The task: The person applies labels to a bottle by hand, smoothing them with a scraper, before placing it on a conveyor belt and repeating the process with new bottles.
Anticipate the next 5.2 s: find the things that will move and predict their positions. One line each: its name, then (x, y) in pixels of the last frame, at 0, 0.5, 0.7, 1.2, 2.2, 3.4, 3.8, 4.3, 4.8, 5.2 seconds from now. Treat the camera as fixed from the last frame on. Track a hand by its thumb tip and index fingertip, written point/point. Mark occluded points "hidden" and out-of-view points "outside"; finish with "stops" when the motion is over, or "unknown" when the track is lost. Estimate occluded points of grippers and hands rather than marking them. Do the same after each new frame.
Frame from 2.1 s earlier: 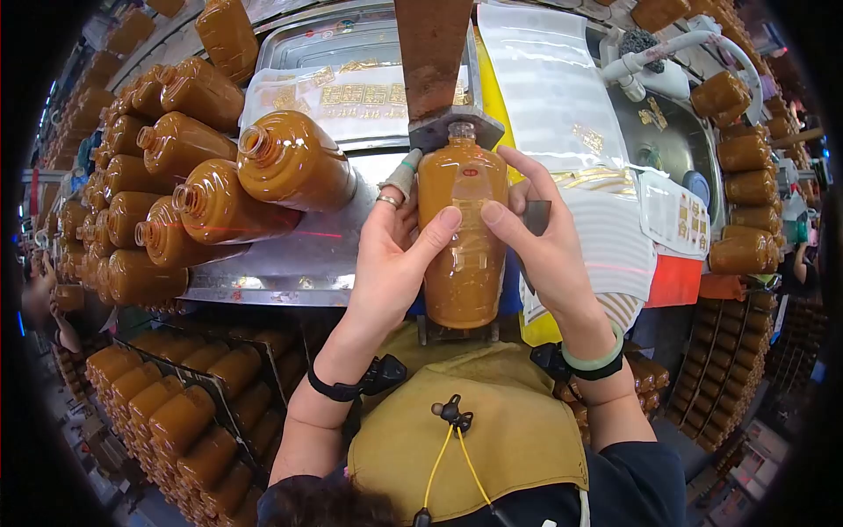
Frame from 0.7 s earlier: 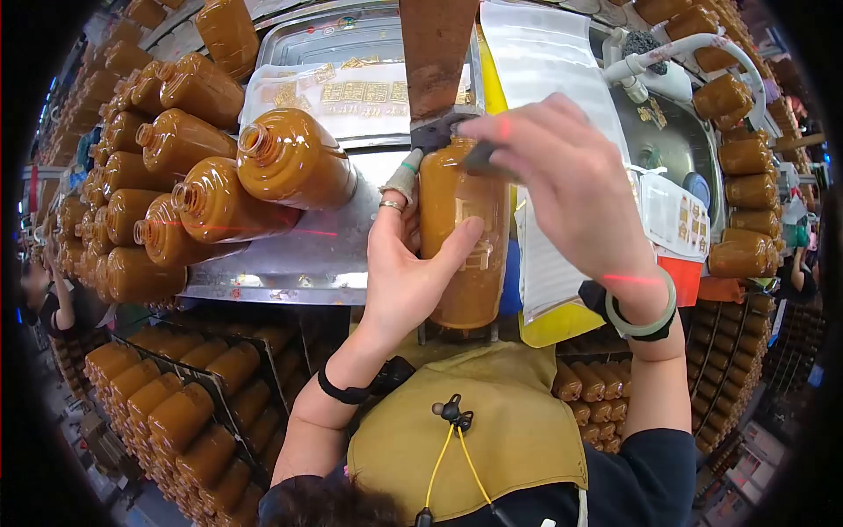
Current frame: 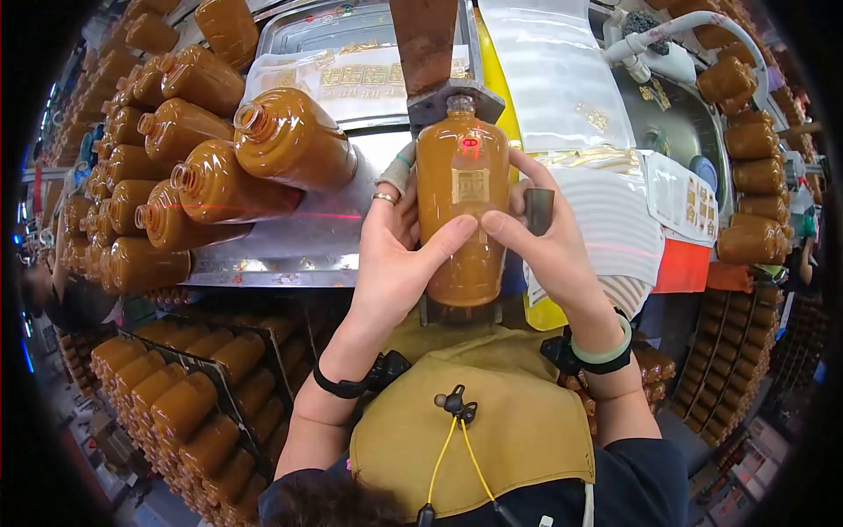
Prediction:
dark green scraper card: (537, 213) (542, 186) (531, 175) (544, 186) (537, 209) (521, 191) (540, 161) (539, 169) stops
left hand: (470, 224)/(429, 146) (483, 209)/(426, 144) (485, 216)/(420, 144) (484, 226)/(424, 147) (460, 219)/(423, 150) (461, 222)/(438, 160) (442, 168)/(421, 121) (454, 163)/(433, 114) (456, 166)/(429, 114) (458, 177)/(425, 117)
right hand: (482, 217)/(500, 153) (491, 182)/(508, 138) (469, 179)/(494, 128) (494, 181)/(504, 135) (482, 227)/(502, 153) (517, 188)/(535, 162) (546, 158)/(558, 126) (482, 170)/(502, 136) (482, 181)/(501, 139) (482, 181)/(502, 137)

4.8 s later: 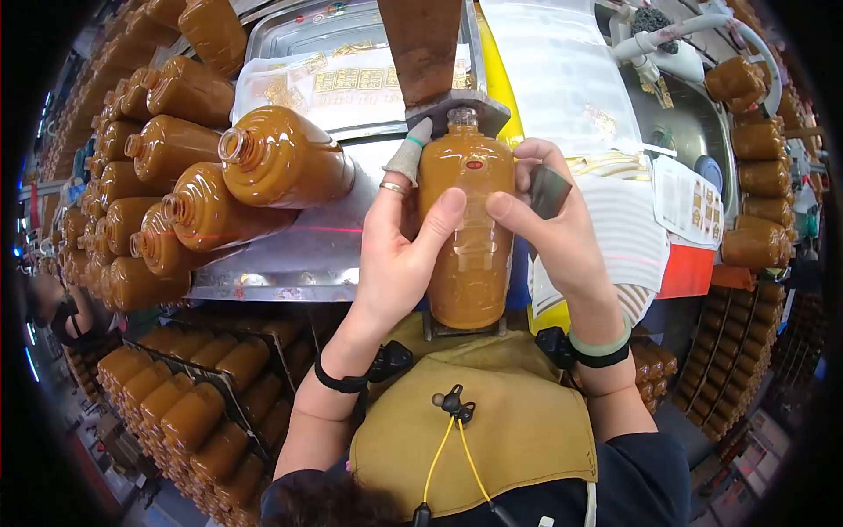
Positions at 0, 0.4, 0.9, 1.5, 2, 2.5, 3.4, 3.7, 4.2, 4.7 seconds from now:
dark green scraper card: (548, 192) (548, 195) (540, 177) (508, 75) (539, 153) (534, 152) (542, 162) stops
left hand: (460, 191)/(429, 129) (462, 202)/(425, 132) (439, 185)/(429, 135) (356, 181)/(390, 137) (469, 178)/(443, 127) unknown
right hand: (488, 204)/(507, 155) (487, 203)/(508, 152) (518, 181)/(529, 134) (512, 99)/(500, 55) (553, 150)/(536, 122) (550, 150)/(531, 117) (492, 166)/(524, 152) (485, 174)/(514, 156) (482, 167)/(511, 151) (482, 168)/(510, 150)

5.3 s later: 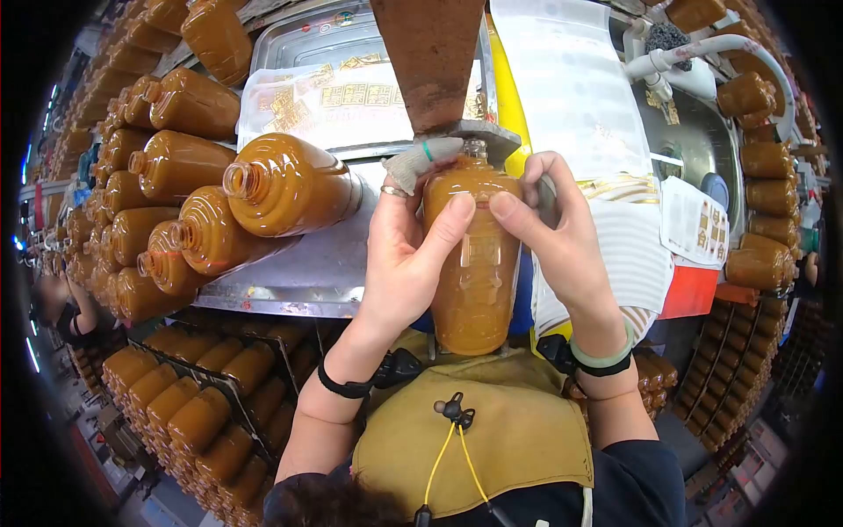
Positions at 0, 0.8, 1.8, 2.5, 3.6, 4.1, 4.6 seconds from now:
dark green scraper card: (547, 198) (519, 155) (553, 177) (543, 187) (547, 196) (545, 193) (537, 188)
left hand: (469, 203)/(456, 149) (419, 190)/(442, 162) (457, 193)/(466, 165) (490, 212)/(468, 163) (471, 195)/(466, 157) (468, 193)/(464, 153) (471, 198)/(462, 147)
right hand: (490, 206)/(517, 185) (537, 160)/(515, 126) (549, 164)/(553, 137) (532, 180)/(533, 158) (495, 198)/(505, 170) (490, 194)/(503, 173) (495, 193)/(506, 160)

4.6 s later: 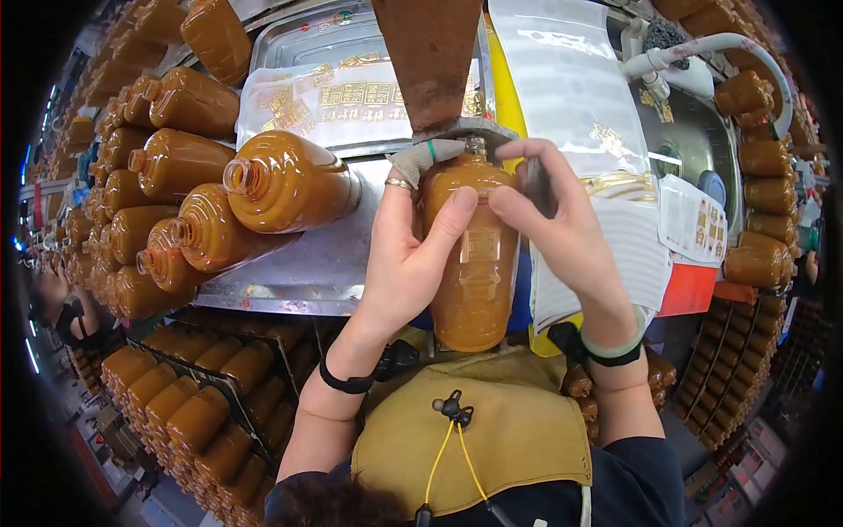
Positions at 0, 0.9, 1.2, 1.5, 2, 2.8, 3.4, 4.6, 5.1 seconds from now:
amber glazed bottle: (472, 252) (473, 252) (472, 258) (474, 257) (471, 260) (481, 277) (474, 261) stops
dark green scraper card: (535, 184) (494, 295) (602, 235) (594, 207) (579, 215) (555, 226) (567, 189) hidden hidden
left hand: (469, 194)/(460, 144) (391, 254)/(401, 173) (498, 299)/(480, 224) (496, 274)/(467, 217) (452, 303)/(430, 252) (475, 390)/(444, 274) (503, 341)/(500, 287) (472, 328)/(415, 268) (464, 324)/(425, 265)
right hand: (493, 190)/(504, 157) (514, 319)/(493, 331) (604, 236)/(635, 207) (604, 197)/(623, 165) (518, 237)/(491, 227) (544, 224)/(555, 197) (586, 198)/(584, 159) (660, 100)/(672, 112) (679, 139)/(679, 134)

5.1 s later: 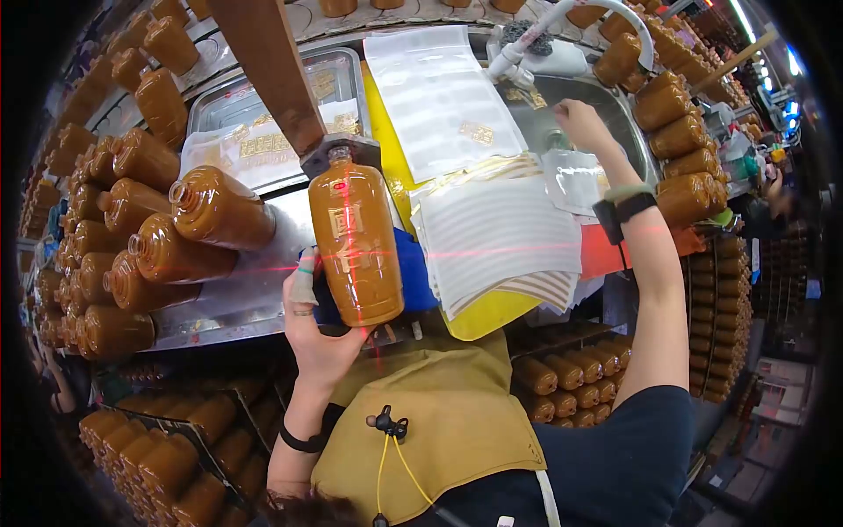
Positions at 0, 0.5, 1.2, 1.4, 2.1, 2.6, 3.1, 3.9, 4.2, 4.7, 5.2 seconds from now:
dark green scraper card: hidden hidden hidden (487, 187) (442, 281) (440, 272) stops
clear label strip with gold text and green seal: (526, 96) (538, 107) (491, 149) (414, 179) (365, 297) (363, 290) stops
left hand: (369, 310)/(313, 250) (370, 309)/(313, 253) (467, 198)/(411, 87) (410, 177)/(357, 99) (323, 308)/(313, 295) (328, 293)/(317, 281) (319, 289)/(318, 277) (327, 292)/(322, 278) stops
right hand: (555, 116)/(556, 112) (543, 101)/(551, 104) (511, 129)/(492, 97) (426, 208)/(418, 175) (402, 289)/(411, 285) (402, 281)/(408, 273) (402, 276)/(405, 272) stops

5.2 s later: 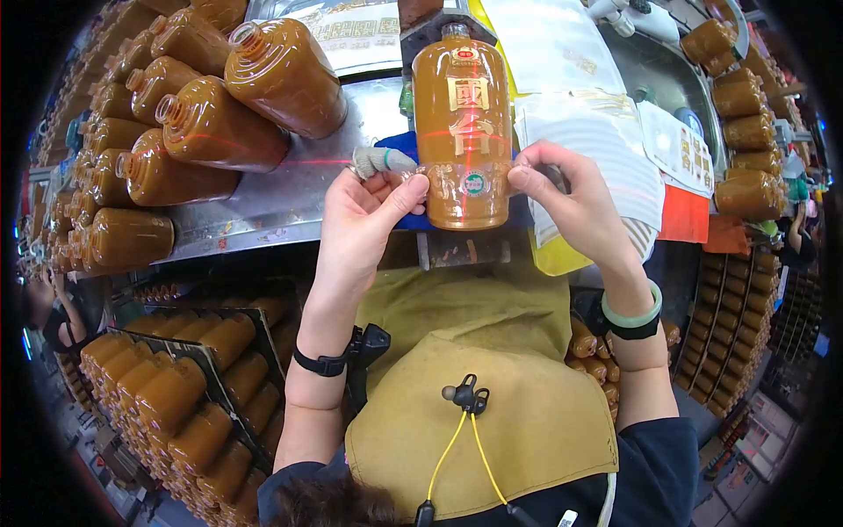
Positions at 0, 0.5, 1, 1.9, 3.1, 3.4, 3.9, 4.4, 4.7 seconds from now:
dark green scraper card: (553, 178) (551, 178) (535, 182) hidden (494, 194) (548, 170) (528, 176) (541, 171) (521, 177)
clear label strip with gold text and green seal: (472, 183) (472, 183) (473, 184) (465, 182) (455, 184) (452, 185) (466, 184) stops
left hand: (421, 180)/(411, 167) (425, 182)/(411, 163) (424, 181)/(405, 158) (461, 222)/(409, 160) (456, 213)/(427, 156) (453, 209)/(420, 138) (475, 241)/(403, 137) (442, 199)/(412, 128) (466, 241)/(445, 182)
right hand: (513, 178)/(512, 176) (511, 176)/(511, 177) (541, 163)/(527, 141) (470, 228)/(518, 113) (496, 181)/(499, 149) (554, 150)/(558, 132) (535, 152)/(538, 137) (554, 146)/(552, 127) (531, 150)/(530, 132)

